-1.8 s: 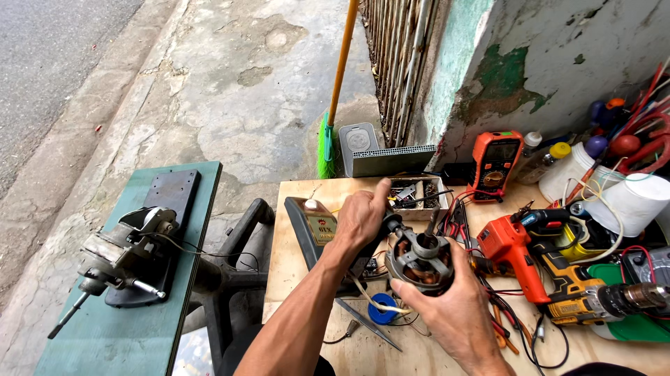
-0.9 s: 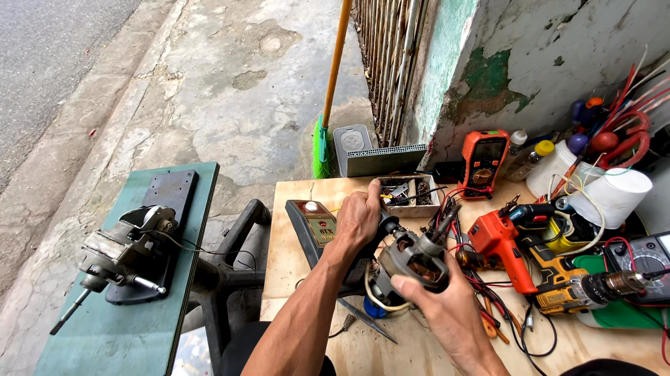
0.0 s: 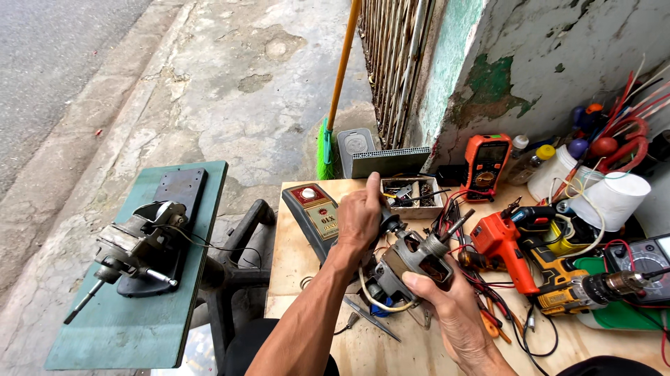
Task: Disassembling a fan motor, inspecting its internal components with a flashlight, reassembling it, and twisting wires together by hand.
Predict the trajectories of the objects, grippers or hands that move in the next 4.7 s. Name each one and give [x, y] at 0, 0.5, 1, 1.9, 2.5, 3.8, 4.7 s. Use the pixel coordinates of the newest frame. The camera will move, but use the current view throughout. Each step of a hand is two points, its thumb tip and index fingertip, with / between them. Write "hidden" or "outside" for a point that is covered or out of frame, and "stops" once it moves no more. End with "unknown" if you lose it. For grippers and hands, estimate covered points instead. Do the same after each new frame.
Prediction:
fan motor with dark gray mounting base: [410, 267] [361, 276] [350, 281] [348, 285] [350, 287] [404, 272] [399, 281]
left hand: [376, 176]/[369, 215] [318, 215]/[333, 234] [322, 232]/[326, 234] [335, 207]/[332, 237] [339, 206]/[338, 234] [349, 209]/[344, 254] [357, 234]/[340, 252]
right hand: [410, 275]/[416, 254] [349, 304]/[376, 247] [346, 294]/[353, 267] [349, 275]/[339, 285] [351, 279]/[345, 281] [399, 295]/[403, 244] [387, 307]/[407, 252]

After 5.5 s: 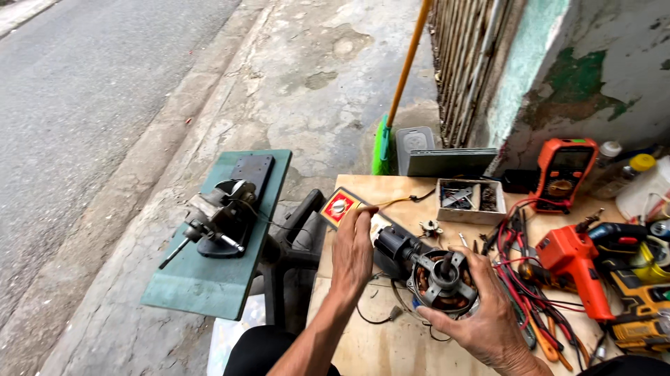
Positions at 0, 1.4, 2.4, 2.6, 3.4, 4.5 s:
fan motor with dark gray mounting base: [438, 280] [403, 296] [422, 294] [425, 292] [423, 294] [420, 296]
orange-handled screwdriver: [480, 285] [480, 285] [484, 290] [485, 291] [413, 250] [384, 245]
left hand: [363, 214]/[380, 211] [359, 281]/[359, 281] [375, 282]/[373, 283] [376, 280]/[375, 282] stops
right hand: [423, 308]/[457, 250] [420, 318]/[383, 295] [461, 317]/[441, 277] [498, 302]/[508, 302] [412, 241]/[420, 225] [375, 239]/[381, 229]

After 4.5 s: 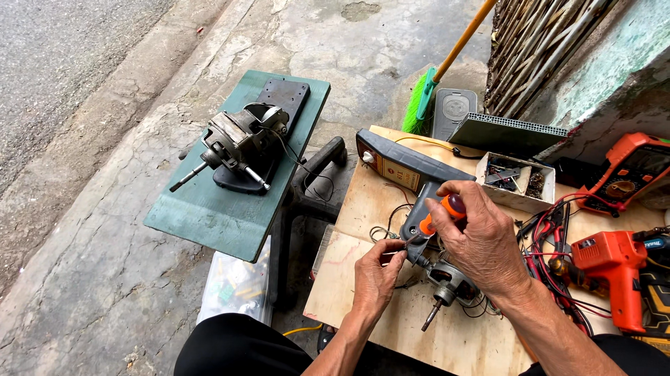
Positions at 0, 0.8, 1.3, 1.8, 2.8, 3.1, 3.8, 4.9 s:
orange-handled screwdriver: [440, 215] [418, 214] [409, 223] [418, 212] [405, 218] [417, 223] [416, 225] [502, 189]
right hand: [431, 206]/[443, 197] [412, 223]/[398, 191] [411, 220]/[392, 190] [419, 216]/[404, 194] [404, 219]/[393, 199] [421, 223]/[408, 197] [415, 225]/[396, 206] [520, 179]/[510, 164]

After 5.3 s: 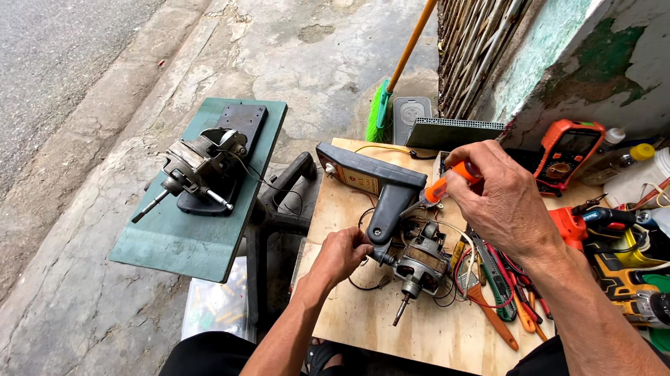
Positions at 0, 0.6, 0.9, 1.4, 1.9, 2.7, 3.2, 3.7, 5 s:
fan motor with dark gray mounting base: [422, 263] [422, 262] [421, 263] [421, 264] [420, 264] [419, 265] [417, 272] [415, 276] [413, 279]
orange-handled screwdriver: [445, 185] [426, 204] [431, 202] [425, 206] [424, 204] [416, 213] [406, 213] [386, 217] [362, 216]
right hand: [457, 174]/[451, 167] [431, 194]/[428, 188] [437, 191]/[435, 186] [429, 200]/[427, 192] [428, 198]/[427, 192] [417, 210]/[415, 201] [399, 222]/[396, 199] [374, 224]/[376, 204] [348, 218]/[354, 201]

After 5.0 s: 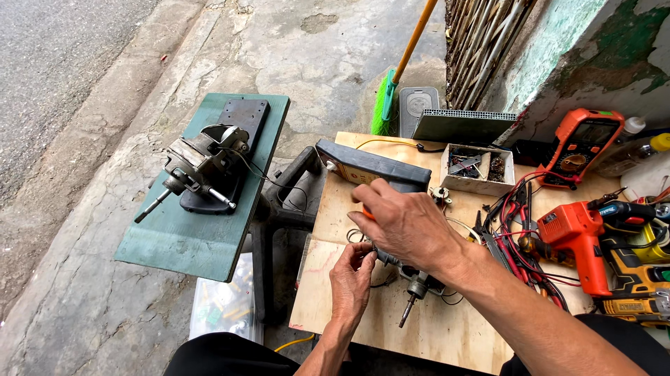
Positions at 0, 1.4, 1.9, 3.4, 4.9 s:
orange-handled screwdriver: [367, 213] hidden [375, 212] [438, 224] [441, 218]
right hand: [353, 216]/[359, 198] [369, 218]/[345, 202] [366, 209]/[375, 200] [444, 224]/[435, 216] [445, 218]/[439, 205]

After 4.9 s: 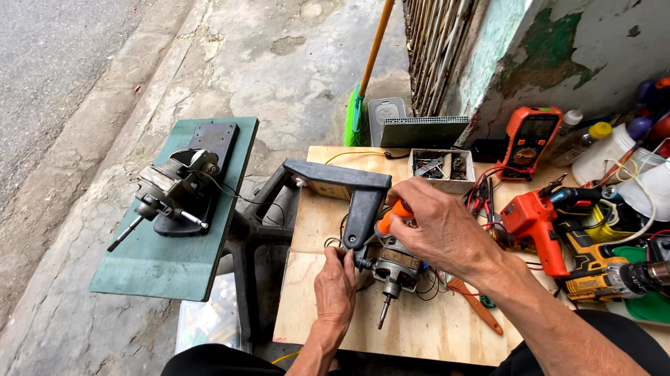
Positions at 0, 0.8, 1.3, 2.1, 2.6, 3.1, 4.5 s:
orange-handled screwdriver: [392, 217] [451, 226] [454, 239] [458, 259] stops
left hand: [351, 253]/[343, 260] [348, 261]/[344, 260] [349, 265]/[345, 264] [355, 255]/[347, 252] [347, 266]/[343, 265] [344, 264]/[342, 263] [345, 284]/[347, 287]
right hand: [400, 217]/[393, 206] [455, 242]/[459, 234] [410, 242]/[419, 231] [377, 264]/[395, 242] [377, 276]/[387, 253] [376, 278]/[385, 251] [373, 278]/[380, 248]

